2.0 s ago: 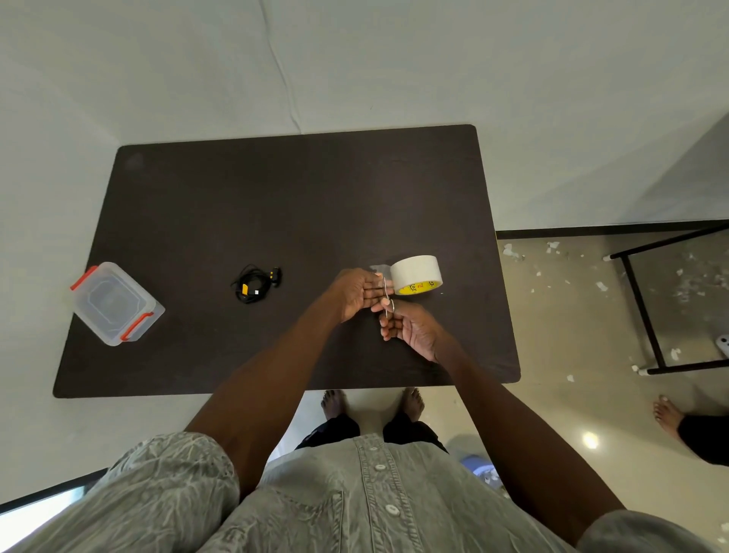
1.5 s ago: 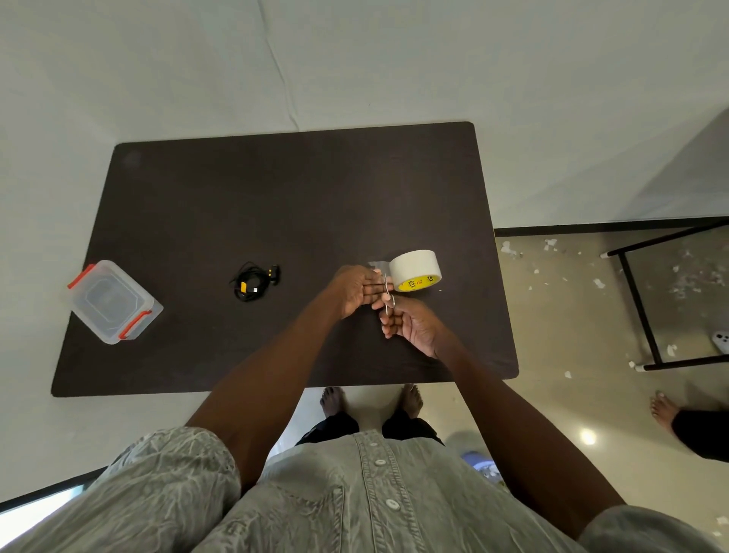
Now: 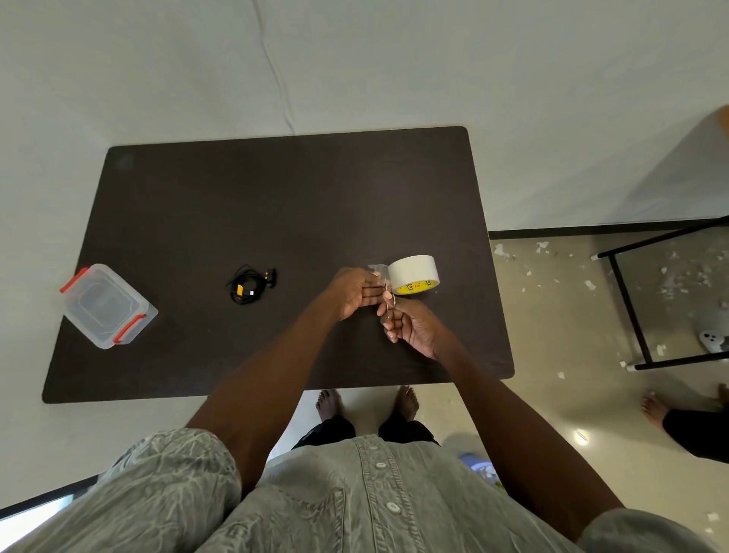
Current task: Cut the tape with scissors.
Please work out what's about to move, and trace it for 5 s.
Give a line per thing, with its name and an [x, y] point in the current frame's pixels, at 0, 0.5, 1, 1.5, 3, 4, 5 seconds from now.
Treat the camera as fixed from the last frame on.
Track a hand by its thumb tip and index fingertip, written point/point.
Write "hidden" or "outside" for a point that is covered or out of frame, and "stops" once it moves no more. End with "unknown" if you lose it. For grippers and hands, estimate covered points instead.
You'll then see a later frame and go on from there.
right hand: [381, 296]/[378, 314] [377, 315]/[381, 320] [379, 297]/[382, 318] [380, 303]/[382, 312] [384, 293]/[382, 314] [384, 286]/[381, 313] [383, 281]/[382, 306]

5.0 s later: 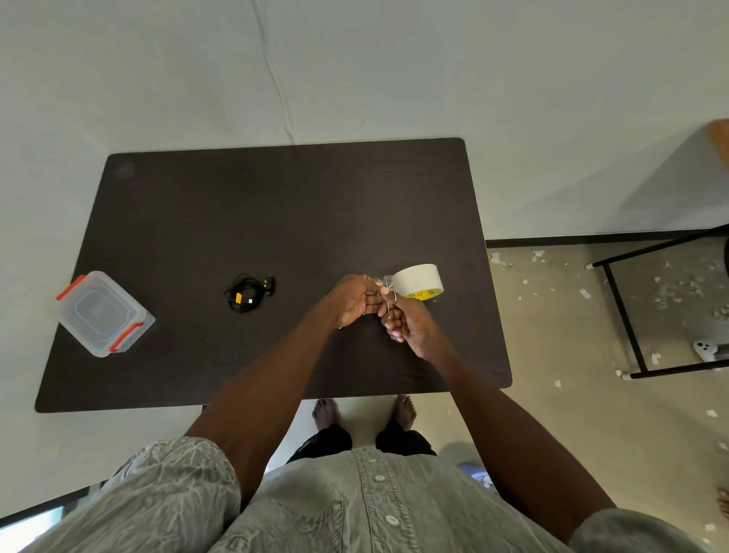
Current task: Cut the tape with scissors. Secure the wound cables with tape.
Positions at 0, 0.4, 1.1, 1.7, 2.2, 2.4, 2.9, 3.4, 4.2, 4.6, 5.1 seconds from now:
small metal scissors: [388, 299] [387, 298] [381, 313] [394, 338] [399, 343] stops
piece of clear tape: hidden hidden hidden hidden [365, 286] [357, 277] [366, 275] [345, 279] [319, 297] [322, 294] [322, 282]
left hand: [386, 296]/[385, 289] [380, 300]/[382, 289] [373, 296]/[381, 292] [375, 293]/[376, 288] [371, 296]/[372, 292] [362, 288]/[365, 287] [368, 287]/[371, 286] [342, 290]/[343, 293] [319, 299]/[319, 301] [322, 295]/[323, 294] [321, 288]/[319, 286]
right hand: [382, 291]/[380, 315] [378, 298]/[381, 312] [373, 310]/[374, 323] [396, 349]/[401, 330] [441, 285]/[440, 268] [448, 279]/[451, 277] [427, 271]/[431, 273] [350, 284]/[350, 283] [351, 275]/[349, 277] [338, 306]/[349, 295] [334, 302]/[332, 299]

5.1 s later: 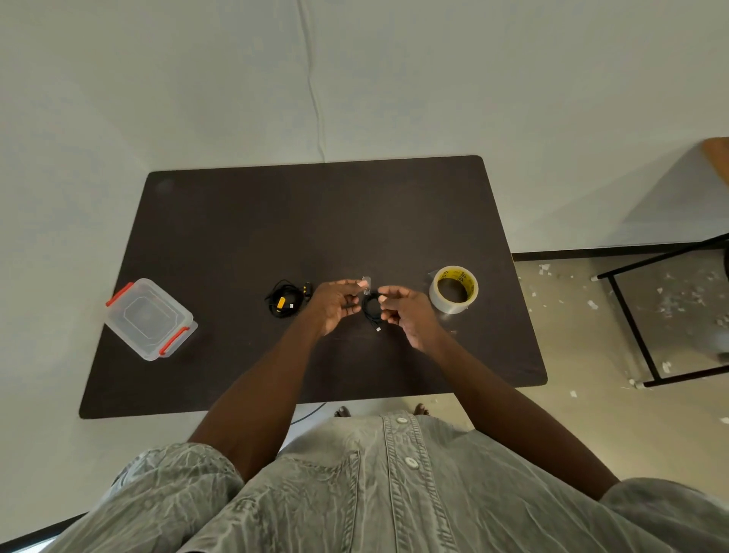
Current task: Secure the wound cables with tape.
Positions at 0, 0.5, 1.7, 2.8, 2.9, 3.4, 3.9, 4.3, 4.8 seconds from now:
coiled black cable with thin plugs: [374, 308] [374, 309] [382, 312] [402, 258] [401, 256] [399, 256] [396, 257] [395, 257] [400, 251]
piece of clear tape: [367, 283] [370, 284] [373, 298] [409, 244] [410, 241] hidden hidden hidden hidden
left hand: [366, 288]/[365, 286] [370, 290]/[369, 289] [373, 301]/[371, 297] [407, 241]/[403, 238] [409, 240]/[404, 237] [411, 242]/[401, 237] [408, 242]/[399, 235] [407, 240]/[405, 240] [403, 237]/[407, 234]
right hand: [380, 301]/[378, 298] [373, 299]/[374, 297] [409, 311]/[406, 311] [418, 256]/[418, 254] [420, 253]/[420, 252] [417, 245]/[419, 248] [411, 245]/[416, 243] [412, 240]/[415, 241] [420, 248]/[417, 237]

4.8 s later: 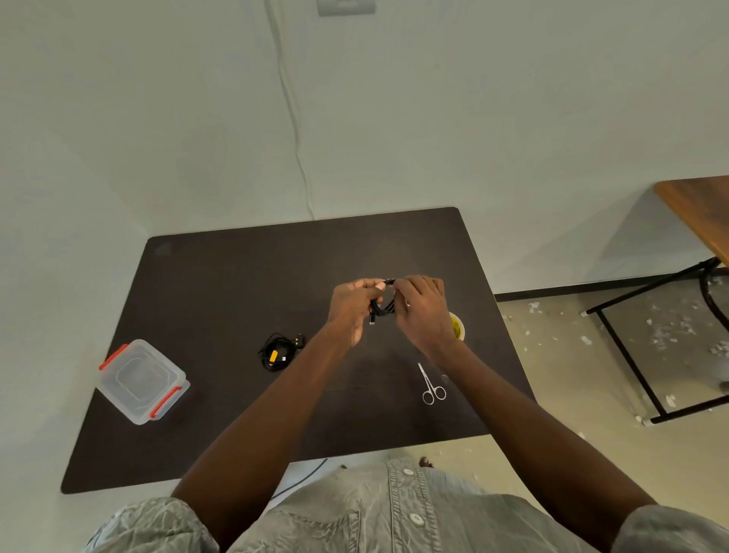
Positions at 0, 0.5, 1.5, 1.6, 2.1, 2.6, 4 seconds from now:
coiled black cable with thin plugs: [384, 301] [383, 301] [372, 319] [373, 319] [374, 319] [373, 311] [347, 326]
piece of clear tape: hidden hidden [383, 299] [382, 300] [381, 301] [374, 290] [347, 310]
left hand: [383, 289]/[387, 286] [377, 287]/[385, 282] [379, 305]/[380, 306] [379, 306]/[381, 306] [378, 305]/[375, 289] [371, 297]/[368, 292] [339, 312]/[338, 309]
right hand: [400, 299]/[396, 289] [398, 286]/[392, 286] [388, 304]/[386, 296] [385, 306]/[384, 297] [383, 306]/[385, 297] [383, 291]/[380, 288] [350, 317]/[352, 317]

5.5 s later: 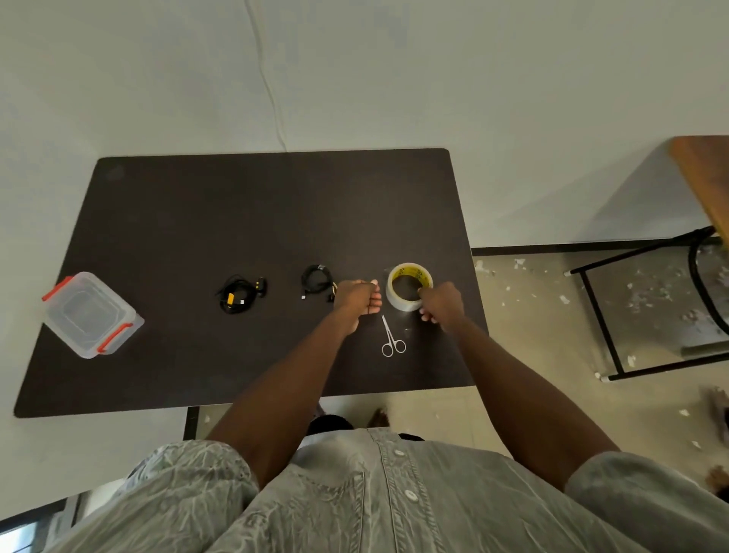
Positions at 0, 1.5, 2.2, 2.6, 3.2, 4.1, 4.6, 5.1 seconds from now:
roll of tape with yellow core: [409, 286] [416, 303] [419, 305] stops
small metal scissors: [391, 339] [391, 339] [391, 339] [402, 337] [402, 342] [393, 338] [396, 324] [396, 326]
left hand: [376, 284]/[378, 291] [384, 307]/[386, 305] [384, 306]/[388, 304] [387, 307]/[389, 305] stops
right hand: [424, 290]/[425, 302] [431, 311]/[439, 305] [385, 349]/[403, 342] [402, 351]/[408, 349] [416, 351]/[395, 345] [387, 342]/[380, 350] [389, 326]/[380, 329] [390, 327]/[381, 333]

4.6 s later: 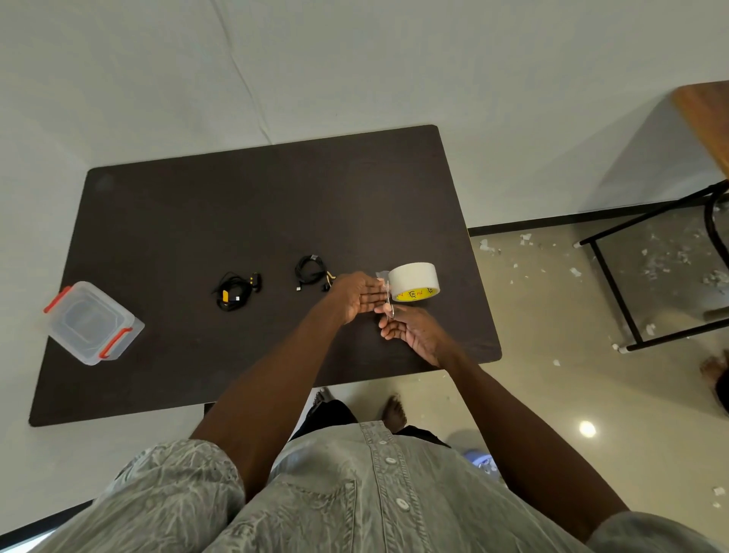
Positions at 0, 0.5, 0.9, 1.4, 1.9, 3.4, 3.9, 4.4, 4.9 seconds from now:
right hand: [383, 308]/[374, 313] [384, 309]/[375, 316] [387, 314]/[380, 319] [389, 302]/[385, 324] [380, 326]/[384, 331] [385, 297]/[382, 324] [385, 290]/[379, 320] [380, 292]/[377, 311] [374, 302]/[374, 325]

